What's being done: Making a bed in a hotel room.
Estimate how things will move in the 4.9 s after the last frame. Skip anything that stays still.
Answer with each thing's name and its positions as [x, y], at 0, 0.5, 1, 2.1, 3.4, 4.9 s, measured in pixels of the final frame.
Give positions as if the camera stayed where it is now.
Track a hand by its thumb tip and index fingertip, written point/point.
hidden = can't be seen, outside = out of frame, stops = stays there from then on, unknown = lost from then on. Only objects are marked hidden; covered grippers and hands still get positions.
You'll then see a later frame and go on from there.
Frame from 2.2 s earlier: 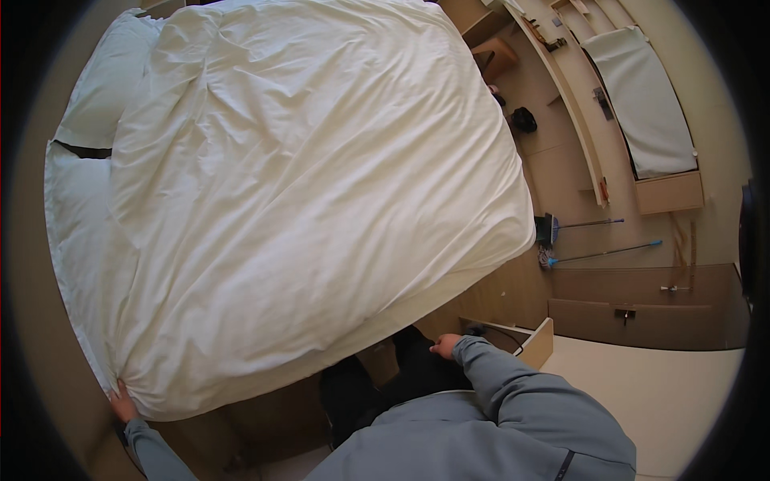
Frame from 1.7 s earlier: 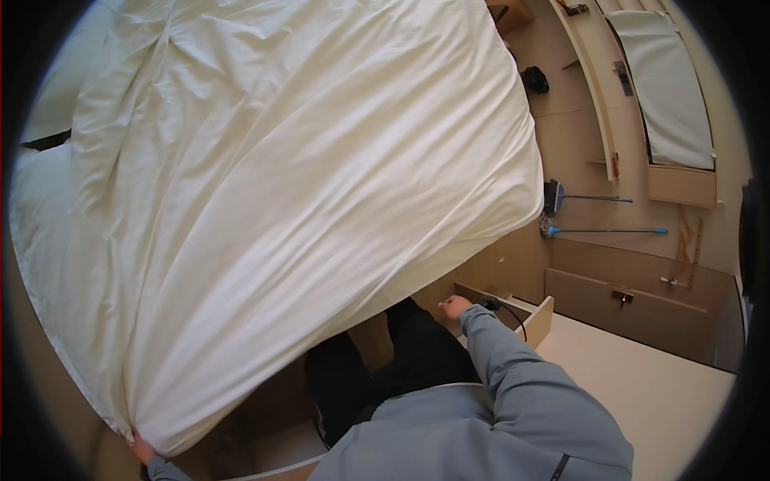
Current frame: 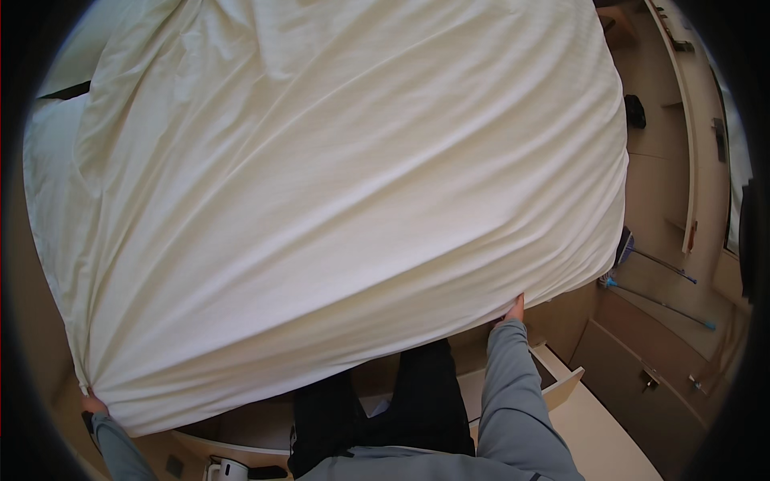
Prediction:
white duvet: [349, 168] [295, 144] [232, 121] [407, 73] [407, 73] [533, 167]
left hand: [84, 384]/[79, 381] [112, 381]/[107, 378] [126, 354]/[122, 353] [312, 391]/[300, 378] [526, 320]/[517, 322] [556, 310]/[558, 318]
right hand: [520, 289]/[508, 287] [522, 316]/[517, 322] [457, 304]/[462, 301] [516, 392]/[514, 387] [601, 321]/[594, 327] [599, 245]/[595, 248]

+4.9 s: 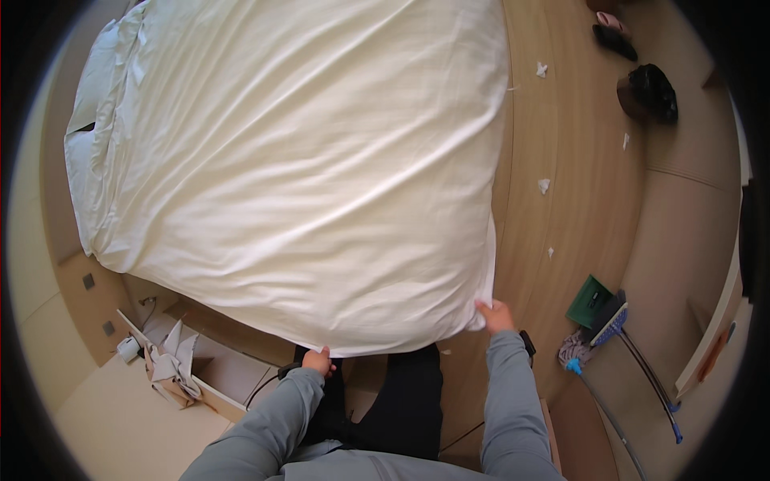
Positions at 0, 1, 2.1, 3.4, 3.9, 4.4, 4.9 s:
white duvet: [307, 162] [235, 54] stops
left hand: [327, 347]/[329, 358] [316, 377]/[316, 377] [618, 127]/[589, 117] unknown
right hand: [477, 301]/[475, 303] [547, 363]/[543, 364] [729, 142]/[723, 150] unknown

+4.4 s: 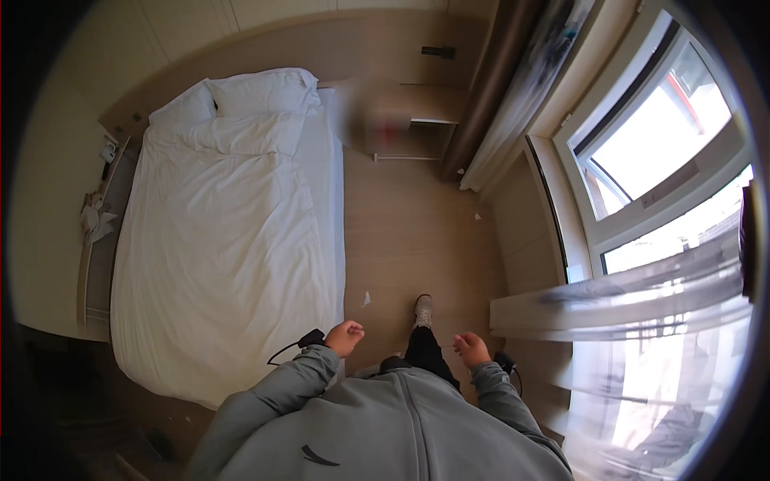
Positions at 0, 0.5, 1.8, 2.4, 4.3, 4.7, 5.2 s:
white duvet: [217, 247] [217, 247] [244, 216] [253, 181] [245, 164] [251, 186] [271, 231]
left hand: [363, 332]/[360, 329] [349, 251]/[345, 253] [299, 221]/[306, 233] [281, 216]/[284, 222] [312, 205]/[318, 209] [348, 244]/[350, 253] [332, 319]/[343, 326]
right hand: [458, 336]/[457, 340] [448, 202]/[449, 206] [288, 144]/[277, 137] [296, 61]/[295, 63] [289, 82]/[281, 75] [300, 99]/[288, 91] [307, 145]/[317, 144]

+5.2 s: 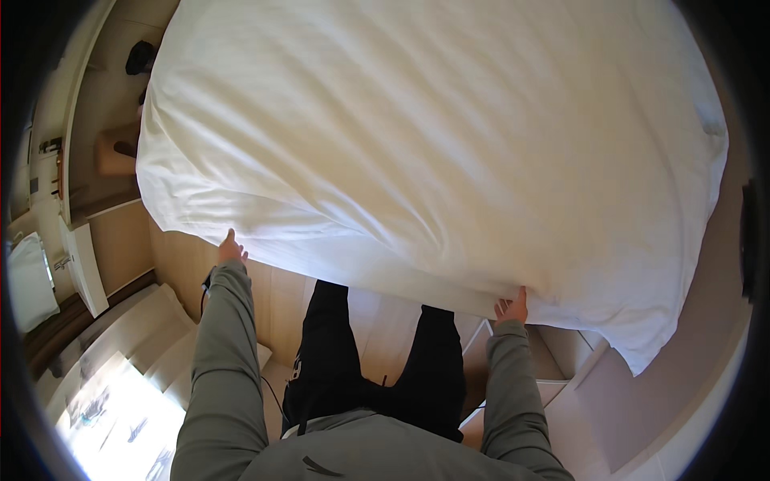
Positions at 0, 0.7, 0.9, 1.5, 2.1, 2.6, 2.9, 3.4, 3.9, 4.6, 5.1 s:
white duvet: [421, 132] [356, 131] [322, 127] [300, 98] [309, 91] [296, 88] [274, 84] [246, 47] [293, 64] [361, 57] [419, 13]
left hand: [225, 233]/[224, 238] [192, 243]/[200, 242] [173, 222]/[184, 219] [152, 214]/[155, 213] [145, 228]/[142, 229] [146, 255]/[147, 256] [139, 212]/[148, 219] [129, 201]/[132, 203] [138, 204]/[142, 213] [165, 196]/[150, 171] [240, 283]/[242, 273]
right hand: [521, 280]/[520, 284] [507, 287]/[496, 286] [486, 263]/[475, 259] [440, 270]/[433, 266] [419, 262]/[412, 257] [388, 260]/[385, 265] [327, 243]/[332, 247] [266, 257]/[272, 262] [278, 336]/[285, 341] [365, 267]/[360, 268] [371, 285]/[366, 285]

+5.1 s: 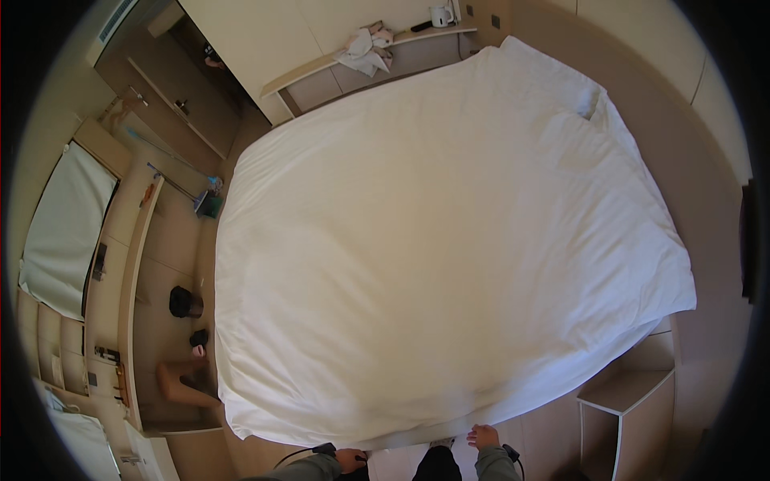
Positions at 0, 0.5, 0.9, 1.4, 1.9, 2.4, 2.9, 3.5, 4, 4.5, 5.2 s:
white duvet: [427, 247] [427, 247] [427, 247] [427, 247] [427, 247] [427, 247] [427, 247] [277, 275] [255, 290] [260, 298] [182, 319]
left hand: [366, 463]/[366, 457] [355, 457]/[350, 451] [325, 446]/[323, 439] [281, 453]/[282, 442] [275, 459]/[276, 452] [277, 472]/[279, 469] [273, 479]/[275, 477] [246, 414]/[241, 412] [230, 404]/[233, 405] [216, 416]/[223, 416] [197, 423]/[198, 409]
right hand: [475, 426]/[472, 429] [540, 385]/[534, 388] [631, 381]/[612, 371] unknown

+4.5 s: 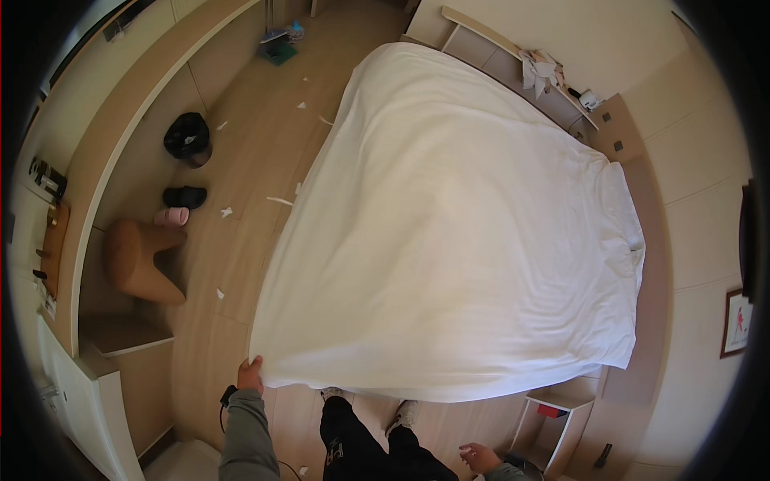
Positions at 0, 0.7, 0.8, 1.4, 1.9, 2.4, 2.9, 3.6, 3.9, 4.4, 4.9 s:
white duvet: [445, 228] [473, 236] [463, 233] [445, 235] [428, 252] [449, 259] [465, 235] [466, 217] stops
left hand: [258, 356]/[262, 354] [438, 403]/[444, 379] [436, 407]/[442, 388] [298, 311]/[292, 308] [352, 337]/[349, 313] [349, 371]/[365, 361] [277, 405]/[290, 402] [255, 385]/[254, 381] [297, 389]/[295, 386] [346, 393]/[348, 388] [485, 406]/[481, 396]
right hand: [462, 453]/[461, 449] [427, 375]/[423, 373] [451, 369]/[444, 373] [452, 404]/[455, 383] [428, 415]/[421, 400] [351, 419]/[344, 404] [307, 426]/[295, 400] [431, 447]/[434, 441] [467, 452]/[470, 446] [513, 456]/[510, 450] [553, 453]/[550, 450]

